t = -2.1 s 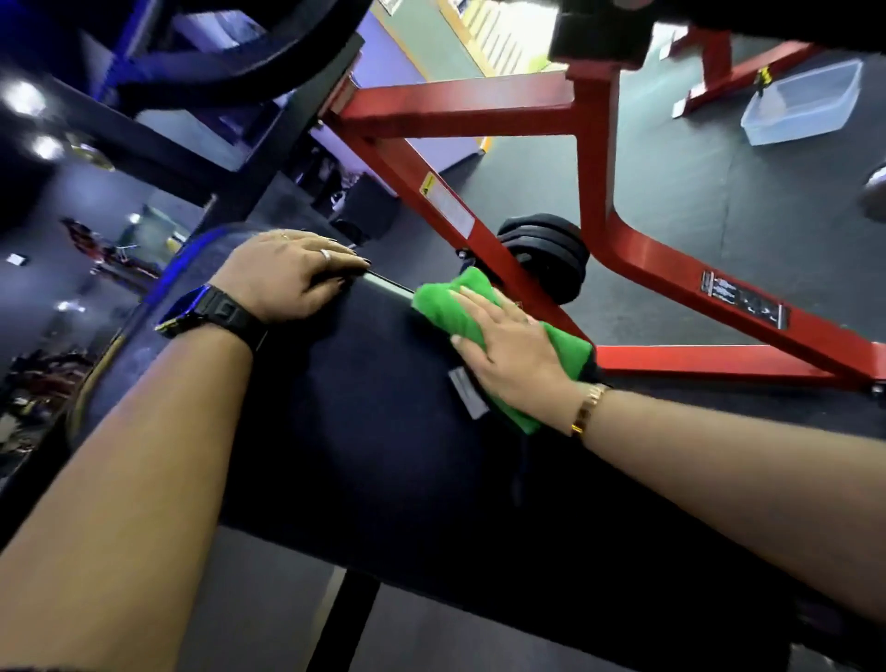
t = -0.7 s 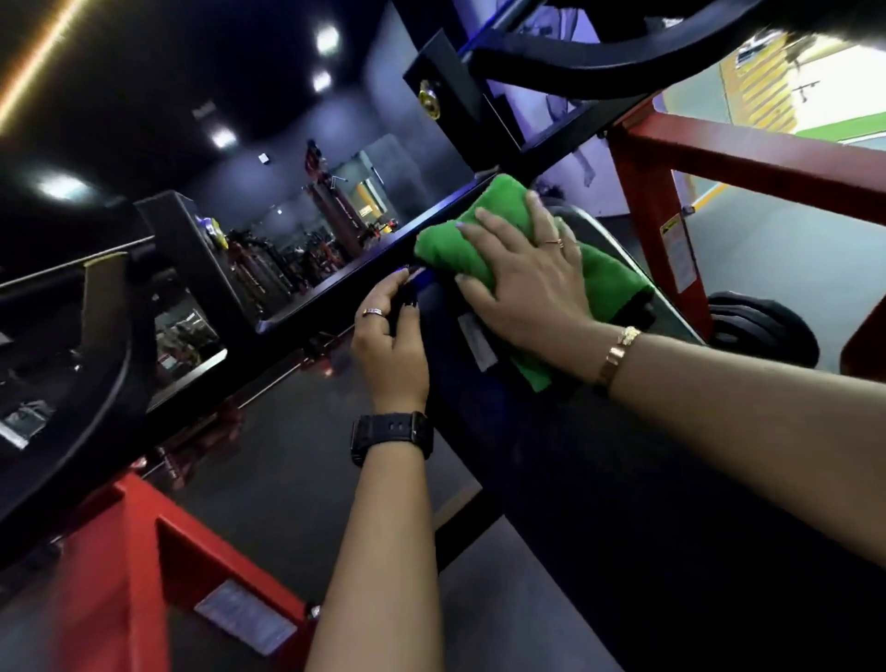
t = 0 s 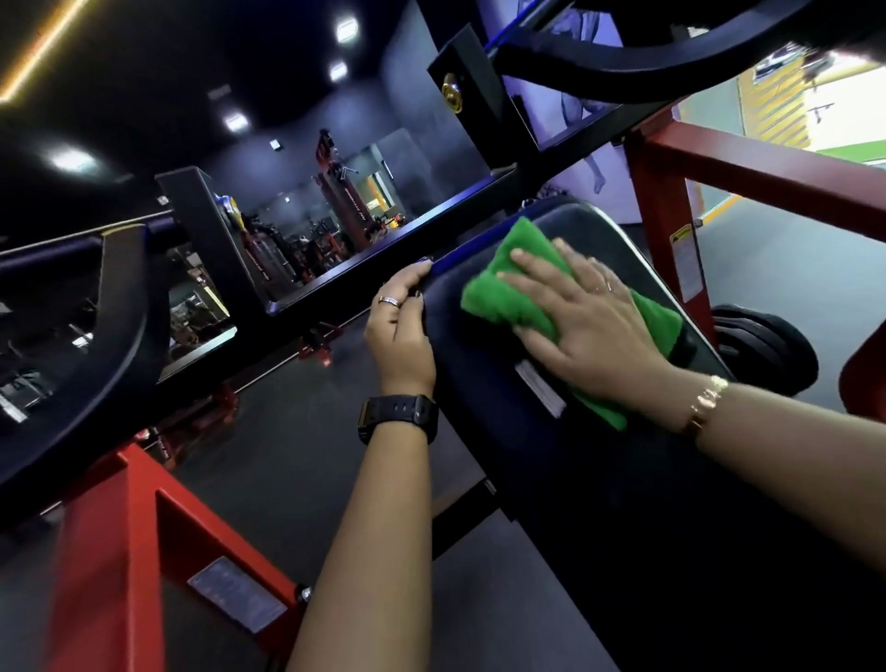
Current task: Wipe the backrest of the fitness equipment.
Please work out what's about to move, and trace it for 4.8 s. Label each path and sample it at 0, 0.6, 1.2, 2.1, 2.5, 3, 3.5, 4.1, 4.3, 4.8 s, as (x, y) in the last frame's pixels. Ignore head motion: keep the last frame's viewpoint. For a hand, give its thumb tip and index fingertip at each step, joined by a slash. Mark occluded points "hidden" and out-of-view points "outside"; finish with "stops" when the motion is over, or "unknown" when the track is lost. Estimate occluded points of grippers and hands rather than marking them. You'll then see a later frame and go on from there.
green microfiber cloth: (570, 316) (527, 351) (544, 358) (544, 368) (575, 375) (587, 423) (585, 504) (592, 524) (637, 586) (612, 547)
left hand: (416, 300)/(427, 266) (417, 307)/(433, 273) (418, 309)/(435, 275) (417, 308)/(431, 275) (418, 308)/(432, 276) (417, 311)/(426, 280) (415, 310)/(425, 282) (414, 309)/(427, 277) (413, 311)/(428, 278) (424, 331)/(396, 312)
right hand: (514, 322)/(499, 262) (461, 376)/(457, 314) (495, 364)/(474, 313) (488, 379)/(484, 312) (523, 378)/(512, 314) (533, 443)/(508, 376) (545, 581)/(510, 534) (539, 592)/(517, 543) (592, 661)/(562, 610) (569, 620)/(536, 566)

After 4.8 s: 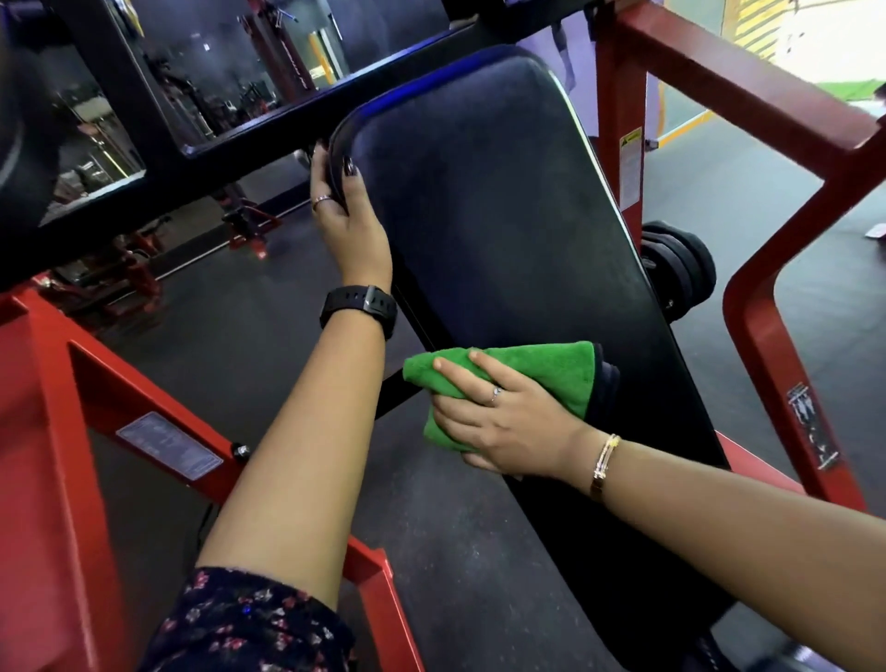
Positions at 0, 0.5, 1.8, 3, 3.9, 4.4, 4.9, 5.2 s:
green microfiber cloth: (512, 388) (546, 435) (583, 517) (642, 617) (650, 526) (655, 475) (587, 302) (511, 276)
left hand: (359, 176)/(330, 156) (424, 272)/(367, 251) (470, 351)/(438, 321) (522, 446)/(489, 415) (525, 444)/(491, 410) (526, 446)/(494, 409) (523, 443)/(494, 404) (511, 416)/(476, 373)
right hand: (469, 441)/(448, 402) (506, 488)/(478, 448) (535, 554)/(514, 520) (612, 656)/(593, 644) unknown

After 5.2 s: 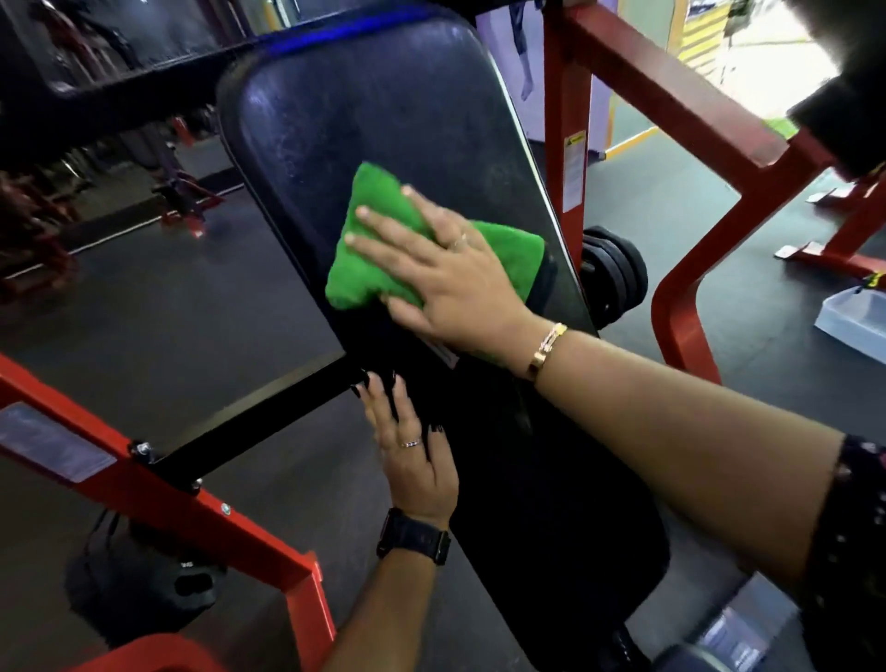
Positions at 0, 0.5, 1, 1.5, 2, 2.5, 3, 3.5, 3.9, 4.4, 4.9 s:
green microfiber cloth: (429, 259) (343, 159) (356, 62) (423, 65) (494, 116) (539, 235) (597, 385) (616, 420) (630, 463) (643, 516) (591, 628)
left hand: (426, 411)/(390, 364) (365, 303)/(312, 249) (335, 243)/(279, 180) (264, 84)/(286, 35) (344, 43)/(374, 13) (416, 47)/(440, 4) (437, 46)/(445, 27) (443, 42)/(456, 31) (563, 213)/(559, 229) (622, 390)/(612, 384) (637, 436)/(632, 429)
right hand: (389, 255)/(367, 193) (278, 195)/(242, 136) (274, 42)/(280, 13) outside (479, 48)/(494, 59) (526, 176)/(548, 164) (600, 336)/(607, 333) (607, 357)/(621, 352) (630, 404)/(643, 407) (649, 467)/(658, 466) (640, 589)/(636, 614)

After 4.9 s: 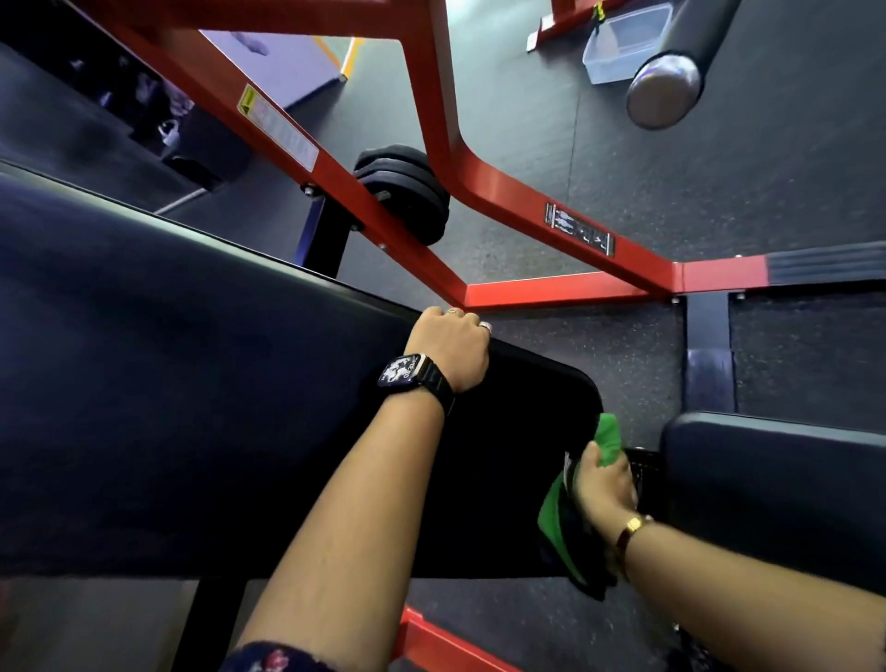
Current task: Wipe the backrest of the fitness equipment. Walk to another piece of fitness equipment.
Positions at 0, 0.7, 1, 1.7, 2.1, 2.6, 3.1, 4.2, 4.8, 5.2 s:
green microfiber cloth: (584, 502) (344, 371) (256, 310) (334, 427) (403, 612) hidden hidden outside outside outside
left hand: (480, 335)/(479, 328) (296, 283)/(310, 262) (100, 170)/(201, 189) (125, 394)/(208, 352) (13, 582)/(98, 542) unknown
right hand: (591, 439)/(609, 453) (313, 298)/(325, 284) (198, 212)/(225, 227) (230, 334)/(274, 262) (273, 451)/(346, 356) unknown

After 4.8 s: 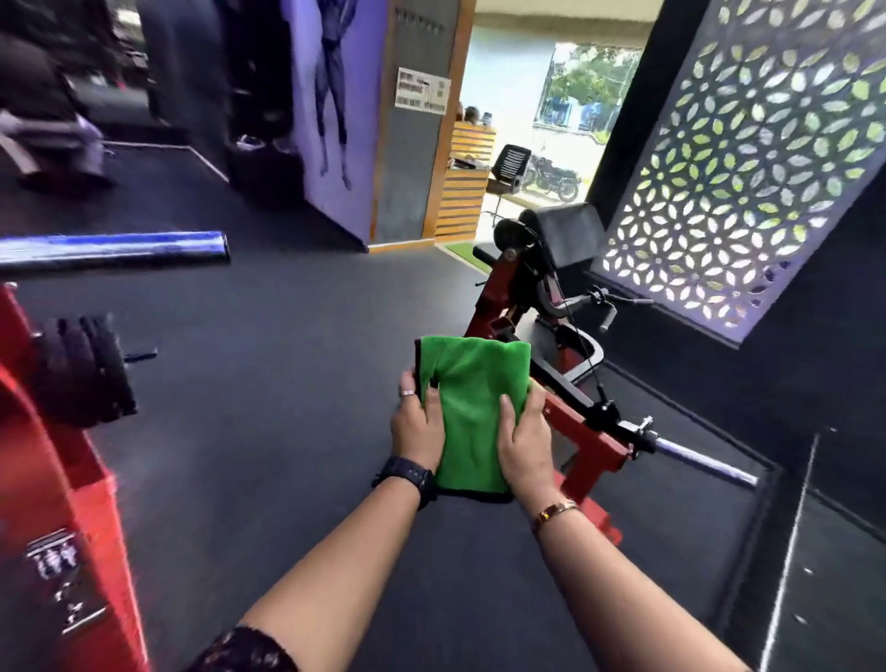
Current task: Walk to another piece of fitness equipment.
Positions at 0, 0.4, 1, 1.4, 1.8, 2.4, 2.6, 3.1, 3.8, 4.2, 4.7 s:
green microfiber cloth: (471, 416) (426, 332) (348, 239) (305, 198) (250, 173) (133, 135) (97, 121) (2, 91) outside outside outside
left hand: (431, 381)/(418, 368) (390, 310)/(382, 304) (321, 220)/(312, 222) (284, 183)/(273, 186) (227, 159)/(216, 162) (106, 123)/(96, 121) (70, 111)/(60, 109) outside outside outside outside
right hand: (503, 398)/(517, 377) (439, 315)/(450, 302) (365, 226)/(367, 227) (319, 185)/(320, 187) (261, 160)/(261, 162) (145, 123)/(146, 126) (109, 111)/(111, 114) (13, 79)/(13, 80) outside outside outside

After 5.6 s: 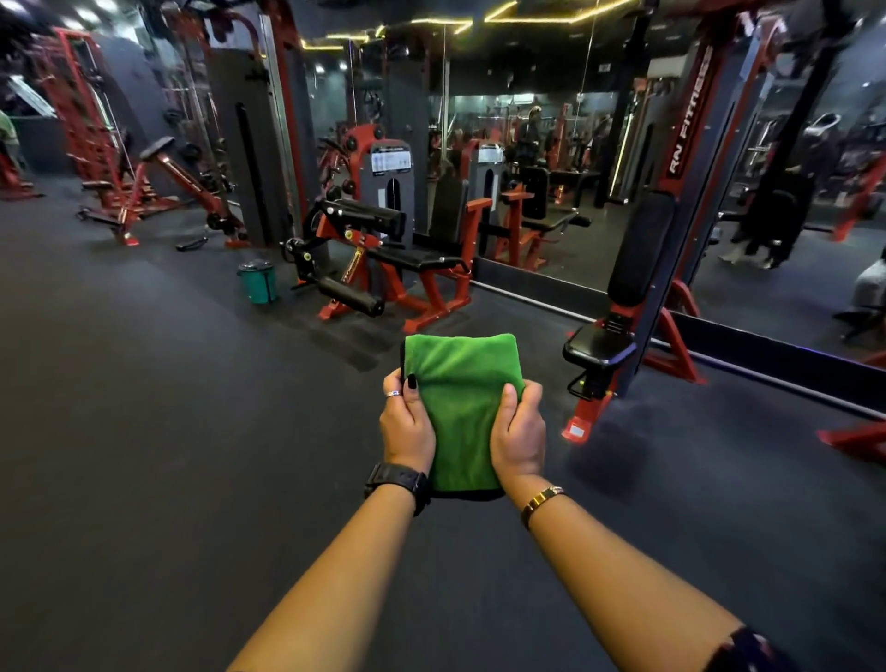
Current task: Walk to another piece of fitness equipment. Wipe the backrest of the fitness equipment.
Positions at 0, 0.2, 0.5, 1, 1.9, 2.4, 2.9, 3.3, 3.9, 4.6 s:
green microfiber cloth: (461, 413) (453, 340) (452, 279) (469, 228) (467, 200) (466, 194) (454, 191) (444, 190) (446, 189) (459, 181)
left hand: (403, 382)/(407, 374) (413, 311)/(411, 309) (423, 258)/(419, 257) (450, 216)/(445, 216) (455, 189)/(453, 191) (454, 187)/(452, 187) (442, 183)/(441, 184) (433, 183)/(432, 183) (436, 182)/(436, 184) (452, 177)/(451, 178)
right hand: (513, 387)/(515, 391) (489, 318)/(492, 327) (480, 261)/(483, 269) (487, 216)/(488, 223) (479, 191)/(481, 195) (475, 188)/(476, 191) (462, 183)/(463, 188) (452, 185)/(453, 188) (454, 185)/(455, 190) (457, 177)/(463, 174)

